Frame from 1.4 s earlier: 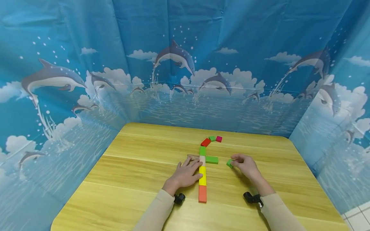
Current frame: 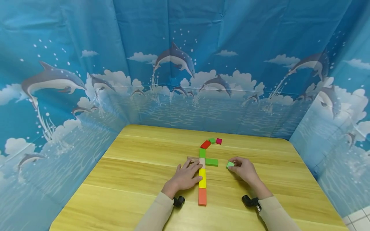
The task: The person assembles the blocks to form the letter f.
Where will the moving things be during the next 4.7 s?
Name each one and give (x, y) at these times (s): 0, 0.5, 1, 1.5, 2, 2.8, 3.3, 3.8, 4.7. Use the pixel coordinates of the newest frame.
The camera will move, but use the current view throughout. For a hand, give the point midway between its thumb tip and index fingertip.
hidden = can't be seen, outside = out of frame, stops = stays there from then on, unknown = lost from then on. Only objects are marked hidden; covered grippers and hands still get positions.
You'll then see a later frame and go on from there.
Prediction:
small green square block: (230, 165) (230, 165) (230, 165) (231, 162) (231, 158) (231, 153) (228, 149) (226, 145) (224, 144)
right hand: (234, 164) (234, 165) (234, 164) (235, 160) (235, 157) (235, 152) (233, 147) (232, 144) (231, 143)

